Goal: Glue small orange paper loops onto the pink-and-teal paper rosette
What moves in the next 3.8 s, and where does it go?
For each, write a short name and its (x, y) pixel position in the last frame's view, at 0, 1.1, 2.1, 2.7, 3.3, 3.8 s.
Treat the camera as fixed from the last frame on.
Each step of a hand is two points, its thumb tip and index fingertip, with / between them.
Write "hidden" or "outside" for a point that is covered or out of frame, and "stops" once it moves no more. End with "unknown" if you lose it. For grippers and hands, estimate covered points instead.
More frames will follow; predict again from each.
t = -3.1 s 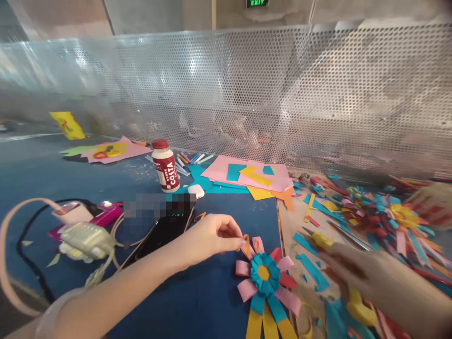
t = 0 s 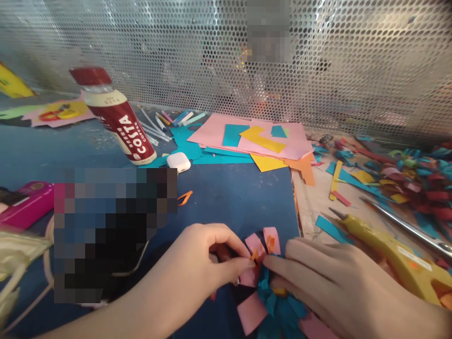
yellow hot glue gun: (395, 256) (395, 256) (388, 255) outside outside outside
small orange paper loop: (185, 198) (184, 199) (225, 191) (314, 202) (311, 203) (326, 236)
left hand: (254, 264)/(250, 264) (180, 200)/(180, 201) (222, 203)/(216, 206) (324, 216)/(299, 207) (310, 209)/(285, 200) unknown
right hand: (289, 279)/(274, 277) (284, 299)/(270, 290) (421, 301)/outside unknown

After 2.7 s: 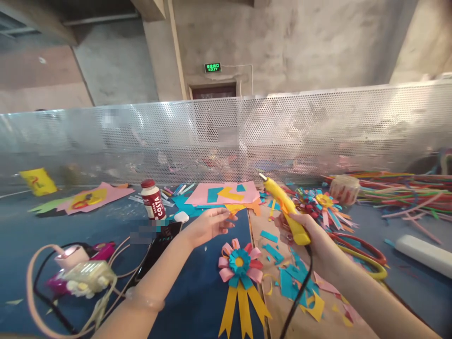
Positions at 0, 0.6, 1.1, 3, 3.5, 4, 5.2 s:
yellow hot glue gun: (285, 202) (285, 208) (286, 233) (289, 225) (292, 232) (295, 240) (295, 240)
small orange paper loop: (234, 213) (233, 213) (232, 218) (232, 218) (223, 235) (219, 257) (213, 260)
left hand: (232, 214)/(233, 217) (229, 213)/(228, 215) (229, 214)/(224, 221) (228, 215)/(225, 222) (221, 228)/(219, 240) (218, 254)/(218, 265) (214, 258)/(218, 263)
right hand: (289, 213)/(280, 221) (274, 223)/(278, 230) (271, 244)/(265, 236) (274, 237)/(286, 255) unknown

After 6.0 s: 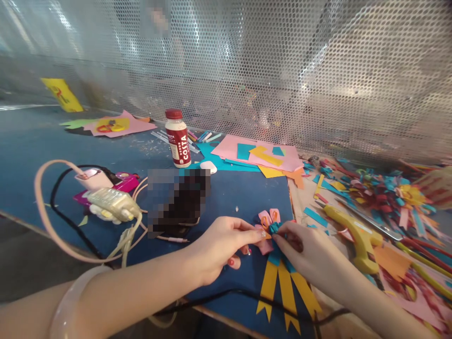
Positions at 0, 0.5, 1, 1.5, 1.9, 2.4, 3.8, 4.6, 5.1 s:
pink-and-teal paper rosette: (278, 236) (278, 237) (278, 238) (280, 239) (281, 238) (282, 237) (285, 238) (285, 238) (290, 230)
left hand: (272, 231)/(262, 238) (273, 231)/(265, 239) (272, 230)/(264, 242) (275, 230)/(267, 246) (279, 235)/(266, 246) (281, 236)/(269, 249) (263, 243)/(260, 248) (266, 228)/(255, 205) (280, 213)/(273, 187)
right hand: (276, 234)/(280, 248) (274, 234)/(279, 247) (275, 235)/(279, 247) (277, 234)/(283, 249) (286, 237)/(291, 254) (287, 248)/(280, 251) (391, 269)/(385, 287) (384, 288)/(370, 281) (301, 211)/(306, 190)

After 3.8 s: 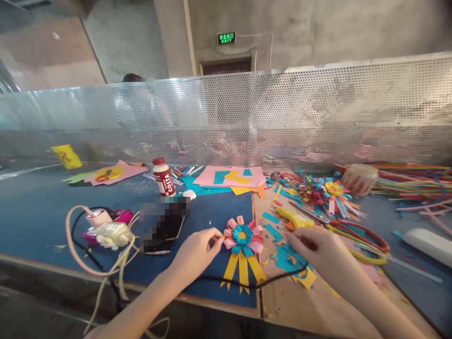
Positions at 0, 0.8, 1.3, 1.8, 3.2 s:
pink-and-teal paper rosette: (242, 236) (242, 236) (248, 231) (249, 227) (255, 202)
left hand: (222, 240)/(223, 246) (225, 231)/(220, 216) (237, 219)/(234, 201) (247, 225)/(237, 203) (250, 199)/(238, 172)
right hand: (287, 235)/(295, 251) (303, 255)/(302, 255) (252, 214)/(258, 199) (247, 214)/(247, 198) (252, 180)/(252, 183)

